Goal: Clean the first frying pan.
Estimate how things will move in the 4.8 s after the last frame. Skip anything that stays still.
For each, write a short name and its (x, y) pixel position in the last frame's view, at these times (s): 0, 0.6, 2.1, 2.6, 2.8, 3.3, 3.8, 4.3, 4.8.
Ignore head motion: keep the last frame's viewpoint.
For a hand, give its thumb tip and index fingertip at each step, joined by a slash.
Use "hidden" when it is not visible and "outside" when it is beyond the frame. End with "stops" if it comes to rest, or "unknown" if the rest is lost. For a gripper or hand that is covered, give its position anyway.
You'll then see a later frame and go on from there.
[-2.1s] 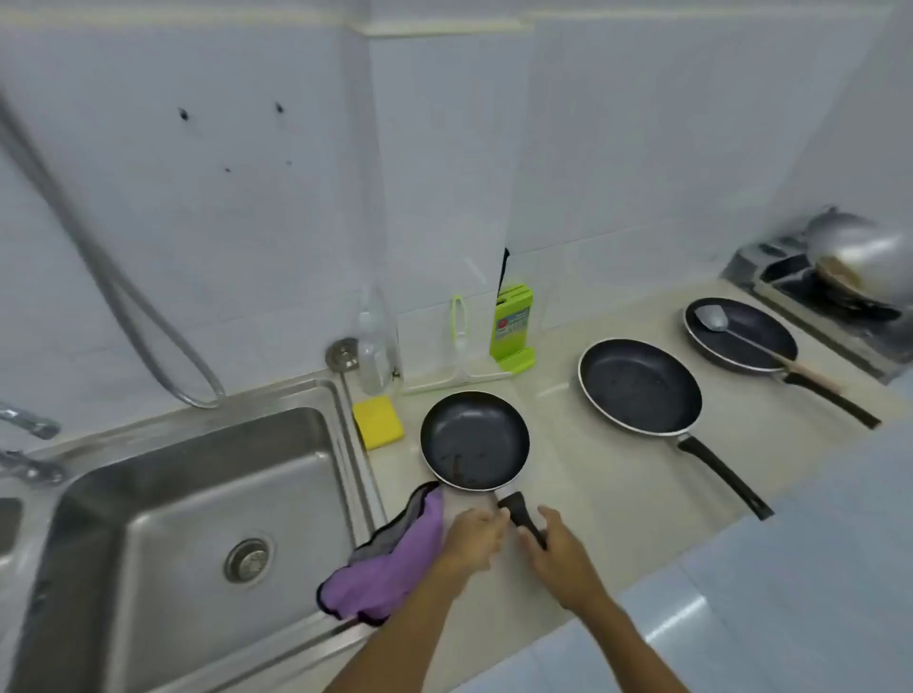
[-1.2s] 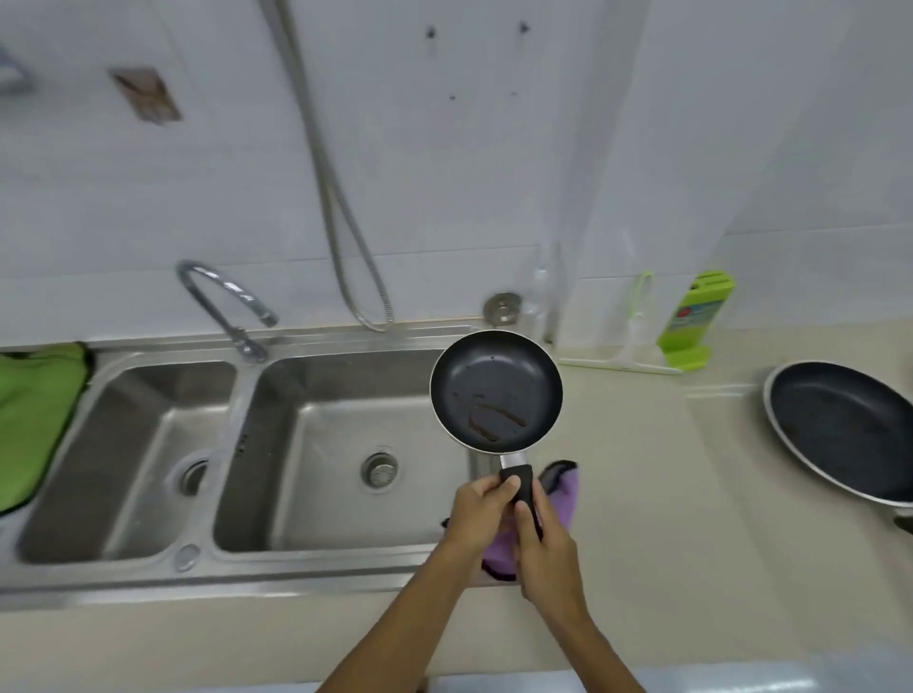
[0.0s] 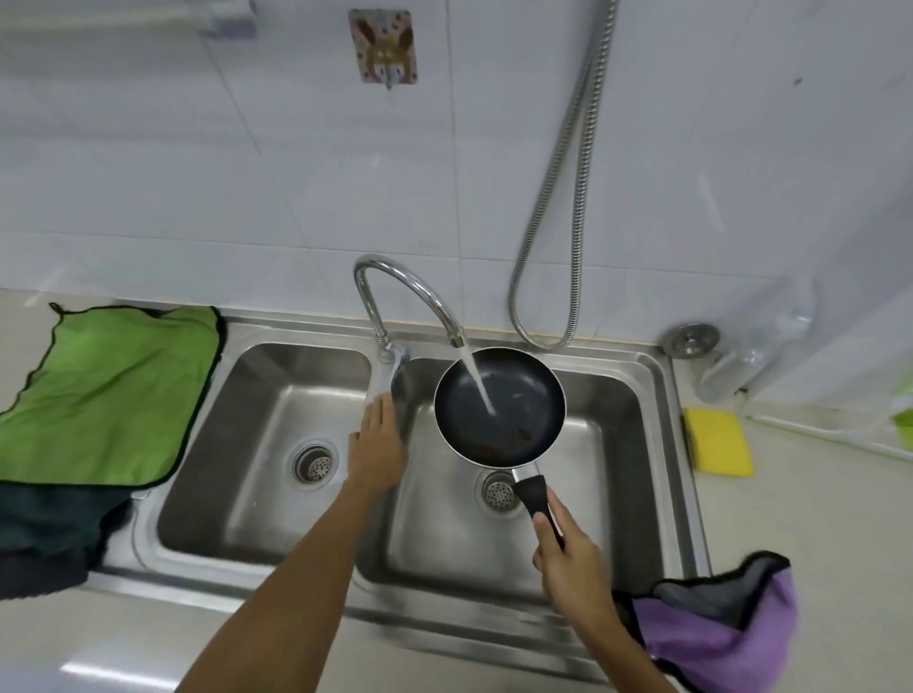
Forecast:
small black frying pan: (499, 409) (503, 407) (525, 427) (531, 422) (519, 418) (535, 410) (564, 421) (564, 430) (562, 430)
yellow sponge with green scouring side: (718, 442) (718, 442) (710, 439) (525, 407) (528, 442) (506, 428) (512, 414) (526, 402) (538, 397)
chrome faucet lever: (391, 372) (390, 361) (397, 341) stops
left hand: (394, 438)/(382, 394) (395, 373)/(405, 364) (515, 505)/(524, 542) (514, 504)/(512, 540) (504, 501)/(498, 537) (514, 497)/(504, 533) (532, 507)/(520, 541) (531, 516)/(514, 549) (526, 515)/(507, 546)
right hand: (539, 517)/(538, 480) (541, 512)/(541, 477) (699, 465)/(714, 442) (544, 440)/(540, 419) (534, 460)/(528, 448) (534, 465)/(513, 454) (544, 435)/(526, 426) (547, 429)/(536, 418) (566, 432)/(553, 418)

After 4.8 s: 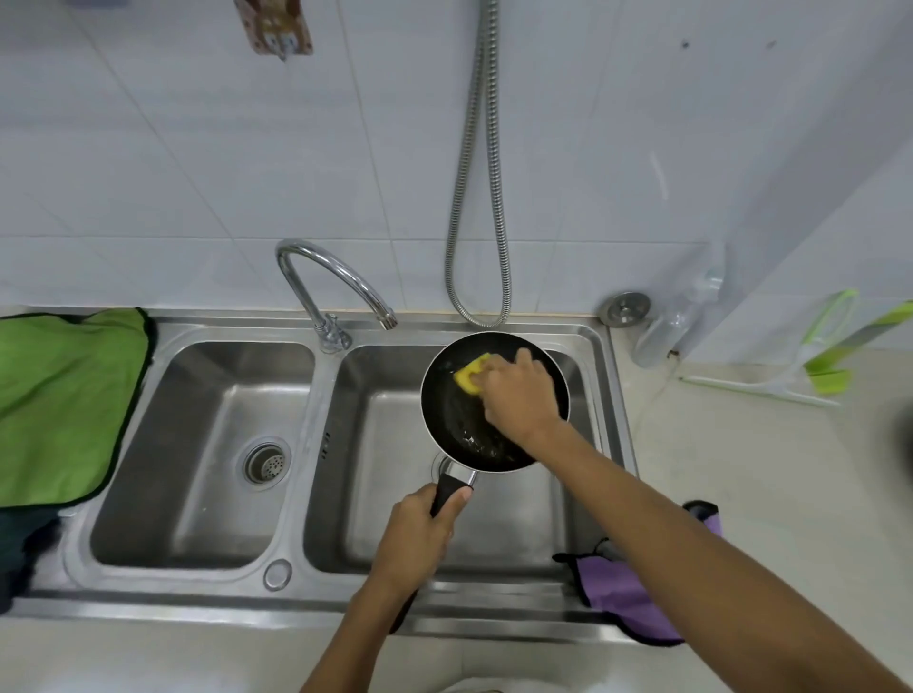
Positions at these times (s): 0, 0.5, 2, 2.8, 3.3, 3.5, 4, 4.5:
small black frying pan: (494, 403) (486, 404) (489, 417) (490, 411) (490, 429) (462, 415) (413, 413) (407, 417)
yellow sponge with green scouring side: (476, 374) (483, 373) (492, 394) (456, 408) (449, 415) (477, 395) (523, 386) (527, 388)
left hand: (465, 489)/(448, 521) (463, 490)/(446, 523) (463, 497)/(447, 534) (466, 495)/(450, 531) (464, 508)/(448, 544) (441, 496)/(423, 535) (407, 495)/(396, 533) (402, 499)/(395, 536)
right hand: (504, 405)/(492, 394) (510, 398)/(495, 385) (515, 428)/(499, 415) (488, 429)/(470, 419) (471, 433)/(458, 423) (490, 398)/(479, 392) (523, 365)/(507, 365) (518, 380)/(506, 404)

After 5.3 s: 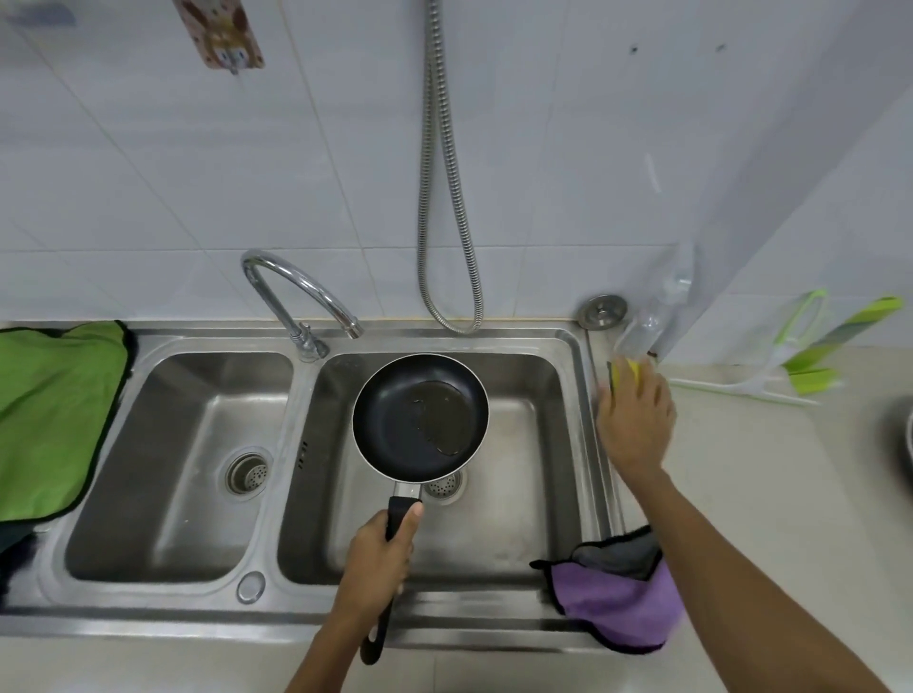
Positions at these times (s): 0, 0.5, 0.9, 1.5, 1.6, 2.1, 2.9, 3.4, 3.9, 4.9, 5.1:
small black frying pan: (421, 419) (427, 406) (448, 402) (422, 427) (421, 419) (437, 402) (401, 389) (365, 382) (380, 390) (374, 401) (383, 412)
yellow sponge with green scouring side: (625, 374) (627, 407) stops
chrome faucet lever: (307, 337) (307, 337) (307, 337) (307, 337) (307, 337) (299, 317) (295, 371) stops
left hand: (419, 507)/(408, 542) (438, 493)/(459, 505) (462, 489)/(481, 504) (455, 504)/(481, 516) (457, 499)/(481, 513) (324, 356)/(308, 325) (406, 471)/(412, 488) (414, 483)/(415, 482) (426, 483)/(431, 489) (419, 495)/(418, 493) (429, 508)/(429, 506)
right hand: (606, 392)/(621, 373) (501, 461)/(509, 462) (462, 504)/(455, 513) (451, 531)/(455, 501) (449, 531)/(455, 493) (465, 513)/(456, 493) (440, 490)/(433, 469) (417, 493)/(410, 469) (429, 496)/(418, 475) (415, 508)/(406, 480) (427, 520)/(418, 487)

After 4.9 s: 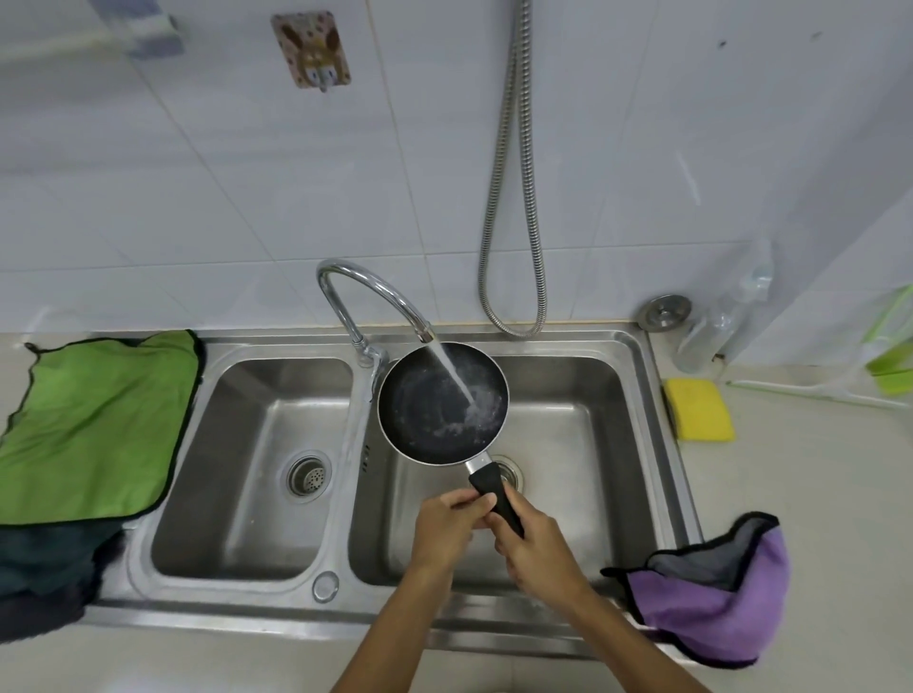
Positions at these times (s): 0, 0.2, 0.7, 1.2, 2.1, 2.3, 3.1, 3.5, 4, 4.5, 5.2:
small black frying pan: (444, 404) (452, 415) (462, 414) (480, 407) (522, 386) (520, 389) (521, 381) (515, 418) (521, 394) (499, 471) (531, 443)
purple and grey cloth: (712, 592) (712, 592) (712, 592) (712, 592) (712, 592) (712, 592) (712, 592) (712, 592) (712, 592) (712, 592) (711, 569)
chrome faucet lever: (377, 377) (377, 377) (377, 377) (377, 377) (377, 377) (377, 377) (371, 368) (368, 344) stops
left hand: (490, 499)/(488, 496) (501, 512)/(500, 510) (507, 515)/(504, 512) (524, 506)/(522, 496) (454, 485)/(458, 476) (397, 423)/(398, 420) (392, 351)/(393, 345) (454, 472)/(452, 470) (560, 488)/(575, 513) (533, 532)/(542, 535) (530, 541)/(522, 560)
right hand: (491, 511)/(481, 483) (503, 523)/(493, 490) (505, 522)/(496, 492) (524, 522)/(517, 481) (559, 528)/(566, 476) (557, 521)/(565, 475) (567, 521)/(573, 464) (572, 553)/(576, 484) (547, 541)/(553, 504) (566, 576)/(570, 549) (680, 577)/(702, 552)

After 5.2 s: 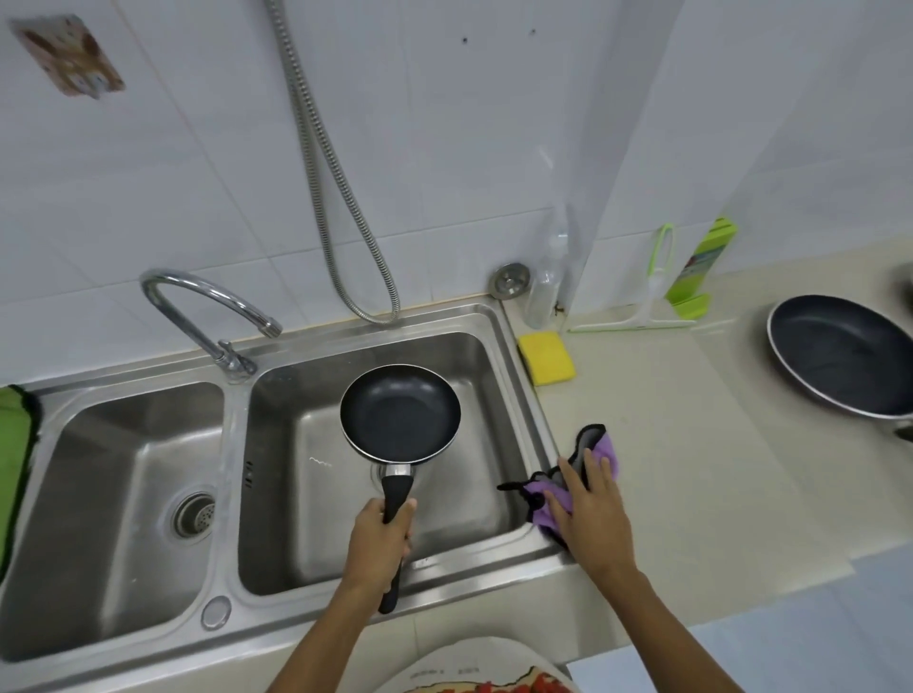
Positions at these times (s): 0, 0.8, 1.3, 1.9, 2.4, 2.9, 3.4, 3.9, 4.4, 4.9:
small black frying pan: (399, 414) (418, 381) (450, 378) (457, 383) (428, 363) (436, 368) (393, 355) (400, 359) (362, 378) (411, 386)
purple and grey cloth: (571, 486) (377, 368) (408, 358) (399, 387) (449, 338) (361, 371) (405, 398) (424, 351) (414, 355) (371, 384)
left hand: (411, 503)/(406, 522) (398, 502)/(395, 513) (417, 502)/(412, 509) (406, 502)/(405, 508) (394, 483)/(387, 498) (405, 486)/(405, 492) (372, 475)/(372, 483) (375, 472)/(374, 481) (343, 488)/(335, 456) (370, 487)/(355, 481)
right hand: (547, 499)/(564, 474) (356, 398)/(365, 354) (391, 385)/(394, 341) (385, 419)/(387, 365) (460, 362)/(458, 325) (374, 390)/(368, 336) (406, 410)/(396, 388) (446, 374)/(432, 340) (427, 343)/(419, 352) (353, 414)/(354, 397)

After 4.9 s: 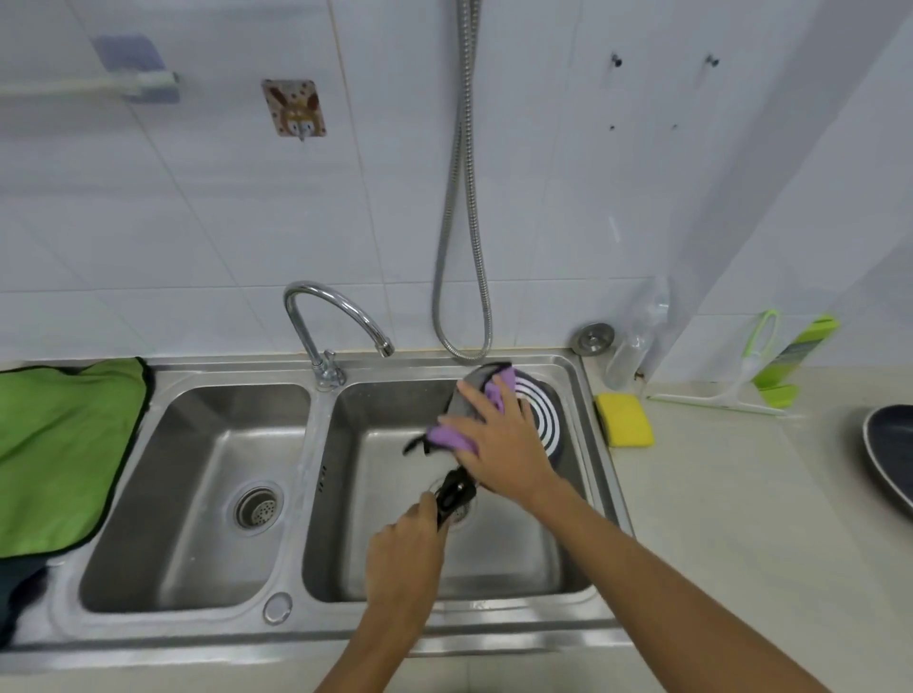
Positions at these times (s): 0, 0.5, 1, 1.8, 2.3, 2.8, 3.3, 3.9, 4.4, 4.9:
small black frying pan: (502, 424) (465, 381) (494, 426) (452, 391) (475, 408) (445, 427) (474, 427) (588, 412) (821, 498) (849, 524)
purple and grey cloth: (468, 416) (537, 399) (502, 368) (506, 385) (446, 435) (624, 525) (660, 557) (683, 578) stops
left hand: (451, 516)/(436, 506) (446, 484)/(428, 500) (450, 510)/(429, 514) (457, 490)/(463, 507) (463, 512)/(465, 535) (454, 525)/(464, 543) (494, 528)/(505, 542) (660, 537)/(675, 558) (863, 636)/(870, 639) (896, 662)/(894, 656)
right hand: (449, 441)/(447, 424) (525, 397)/(519, 386) (502, 366)/(497, 357) (500, 372)/(496, 366) (440, 410)/(446, 439) (635, 527)/(627, 515) (622, 555)/(656, 522) (662, 536)/(638, 512) (876, 644)/(857, 601) outside/(893, 629)

